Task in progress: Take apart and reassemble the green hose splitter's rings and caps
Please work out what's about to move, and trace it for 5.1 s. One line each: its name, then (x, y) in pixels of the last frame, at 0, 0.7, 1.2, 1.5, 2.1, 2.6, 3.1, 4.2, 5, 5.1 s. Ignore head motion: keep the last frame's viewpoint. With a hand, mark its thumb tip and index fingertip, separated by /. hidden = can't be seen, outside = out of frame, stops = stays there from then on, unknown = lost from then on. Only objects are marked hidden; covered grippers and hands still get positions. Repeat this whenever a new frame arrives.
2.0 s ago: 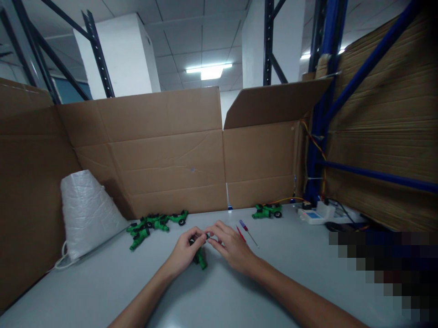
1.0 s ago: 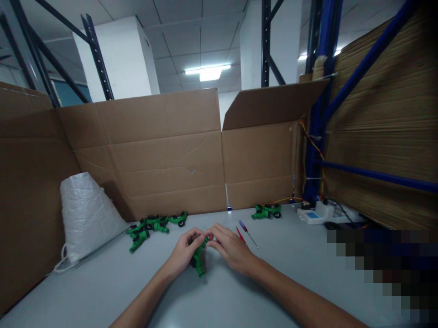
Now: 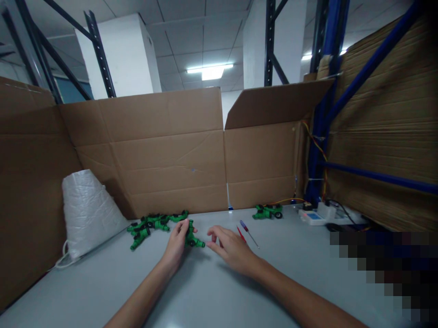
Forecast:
green Y hose splitter: (192, 239) (195, 241) (204, 239) (205, 238) (213, 238) (213, 245) (212, 249) stops
left hand: (190, 220)/(193, 226) (192, 222)/(196, 223) (195, 225)/(199, 227) (195, 224)/(197, 226) (201, 232)/(203, 232) (201, 237)/(203, 239) (200, 240)/(203, 245) (196, 245)/(202, 244) stops
right hand: (209, 245)/(209, 239) (211, 243)/(211, 243) (214, 228)/(217, 233) (215, 228)/(217, 229) (219, 225)/(220, 224) (224, 232)/(220, 234) (225, 239)/(221, 241) (228, 240)/(220, 240) (229, 240)/(219, 238) (230, 239)/(219, 235)

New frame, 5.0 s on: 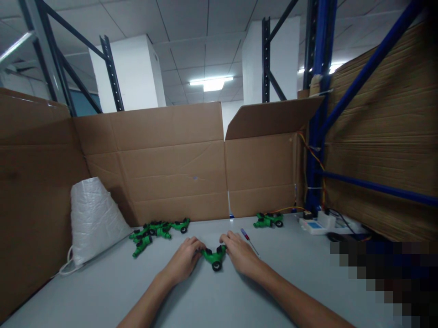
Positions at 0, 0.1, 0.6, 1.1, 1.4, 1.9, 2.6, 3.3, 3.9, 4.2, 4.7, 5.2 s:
green Y hose splitter: (215, 258) (215, 257) (210, 256) (208, 250) (212, 249) (208, 247) (212, 237) (210, 237) (208, 237) (209, 241) (224, 229) (244, 219)
left hand: (199, 254)/(206, 253) (198, 254)/(206, 251) (192, 251)/(200, 247) (197, 242)/(201, 246) (209, 253)/(205, 253) (208, 250)/(202, 252) (210, 242)/(206, 242) (209, 243)/(206, 243) (206, 240)/(205, 239) (206, 243)/(206, 243) (204, 243)/(201, 233) (205, 246)/(204, 239)
right hand: (231, 249)/(220, 246) (231, 247)/(220, 243) (210, 267)/(210, 252) (219, 258)/(217, 250) (219, 258)/(219, 252) (216, 252)/(220, 256) (218, 236)/(217, 242) (213, 240)/(217, 243) (215, 250)/(208, 243) (214, 255)/(210, 255) (223, 242)/(223, 238) (237, 230)/(241, 226)

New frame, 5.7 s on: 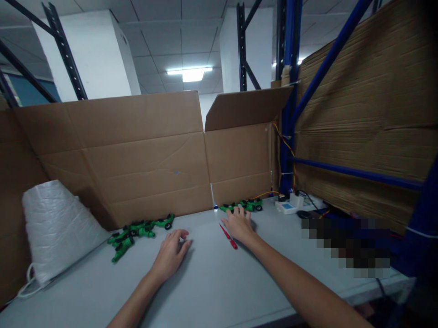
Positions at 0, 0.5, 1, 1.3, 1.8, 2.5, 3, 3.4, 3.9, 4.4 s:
green Y hose splitter: (165, 222) (165, 222) (164, 225) (170, 230) (176, 233) (180, 237) (190, 233) (186, 238) stops
red screwdriver: (229, 238) hidden hidden hidden (213, 233) (209, 231) (199, 233) (190, 230) (192, 236) (193, 238)
black threaded splitter collar: (168, 226) (171, 228) (175, 230) (177, 232) (182, 236) (188, 238) (197, 235) (192, 238) (192, 239) (192, 243)
left hand: (189, 242)/(189, 237) (181, 240)/(180, 228) (178, 239)/(174, 226) (182, 238)/(181, 229) (180, 237)/(178, 228) (186, 239)/(178, 237) (192, 238)/(190, 239) (190, 232)/(192, 237) (190, 233)/(193, 235) (191, 235)/(195, 241)
right hand: (224, 219)/(228, 214) (210, 235)/(210, 232) (220, 233)/(212, 225) (221, 230)/(216, 230) (218, 231)/(217, 231) (215, 230)/(216, 232) (199, 238)/(201, 237) (200, 235)/(201, 243) (199, 242)/(203, 249) (197, 246)/(201, 252)

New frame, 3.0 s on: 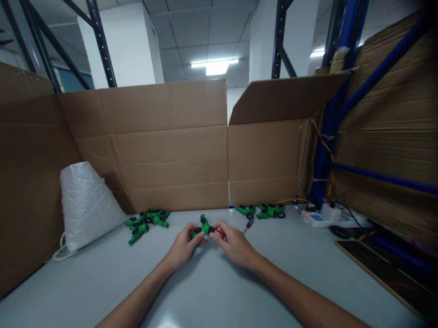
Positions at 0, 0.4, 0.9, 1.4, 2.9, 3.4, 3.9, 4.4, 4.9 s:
green Y hose splitter: (203, 228) (199, 232) (198, 229) (200, 232) hidden (198, 237) stops
red screwdriver: (220, 232) (213, 231) (213, 237) (215, 241) (217, 246) (218, 248) (219, 245) (217, 249) (217, 248)
black threaded splitter collar: (211, 231) (206, 233) (206, 234) (205, 238) hidden (204, 244) (205, 239) (206, 243) (204, 243)
right hand: (213, 234)/(214, 233) (214, 231)/(214, 240) (212, 239)/(215, 246) (210, 242)/(213, 248) (209, 244)/(213, 253) (209, 245)/(214, 256) (211, 242)/(215, 251) (210, 245)/(212, 253) (208, 247)/(212, 257)

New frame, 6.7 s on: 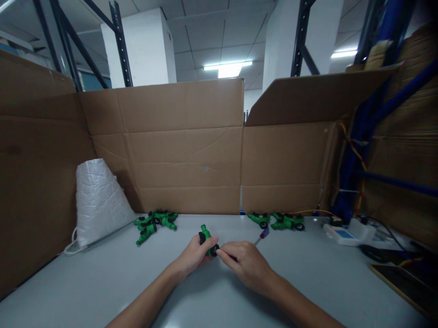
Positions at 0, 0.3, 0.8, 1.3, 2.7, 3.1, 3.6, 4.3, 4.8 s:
red screwdriver: (229, 256) (230, 257) (232, 251) (230, 246) (228, 240) (225, 240) (226, 250) (225, 250) (231, 256)
black threaded splitter collar: (214, 250) (215, 251) (210, 240) (213, 239) (222, 238) (218, 240) (216, 251) (215, 250) (214, 255)
left hand: (220, 236)/(213, 247) (218, 236)/(211, 248) (211, 228)/(209, 251) (212, 227)/(213, 248) (222, 236)/(217, 244) (217, 235)/(213, 243) (221, 240)/(211, 251) (220, 238)/(210, 250) (222, 246)/(209, 256)
right hand: (220, 252)/(225, 266) (220, 253)/(224, 266) (223, 247)/(225, 257) (227, 245)/(223, 247) (238, 250)/(232, 249) (231, 246)/(231, 250) (229, 253)/(232, 256) (228, 252)/(228, 255) (226, 257)/(224, 259)

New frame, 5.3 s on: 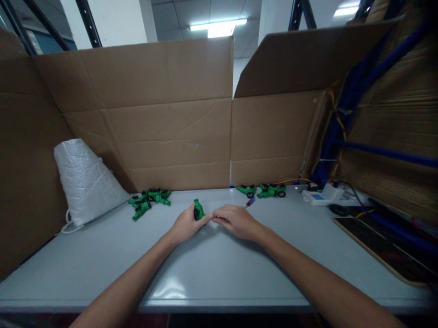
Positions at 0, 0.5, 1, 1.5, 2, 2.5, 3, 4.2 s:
green Y hose splitter: (198, 211) (207, 221) (198, 207) (198, 207) (200, 207) (200, 209) (199, 207) (196, 207)
red screwdriver: (218, 218) (216, 219) (218, 219) (216, 206) (218, 216) (220, 211) (219, 214) (219, 215)
black threaded splitter collar: hidden hidden hidden (206, 208) (208, 208) (210, 209) (210, 209) (220, 219)
left hand: (211, 217)/(201, 216) (215, 230)/(211, 222) (207, 212)/(201, 211) (202, 202)/(203, 207) (209, 211)/(208, 209) (207, 206)/(206, 220) (208, 208)/(204, 217) (200, 201)/(199, 215)
right hand: (216, 220)/(216, 223) (218, 221)/(218, 224) (220, 218)/(221, 220) (217, 207)/(215, 210) (212, 205)/(216, 218) (210, 216)/(213, 212) (211, 215)/(213, 216) (216, 223)/(221, 219)

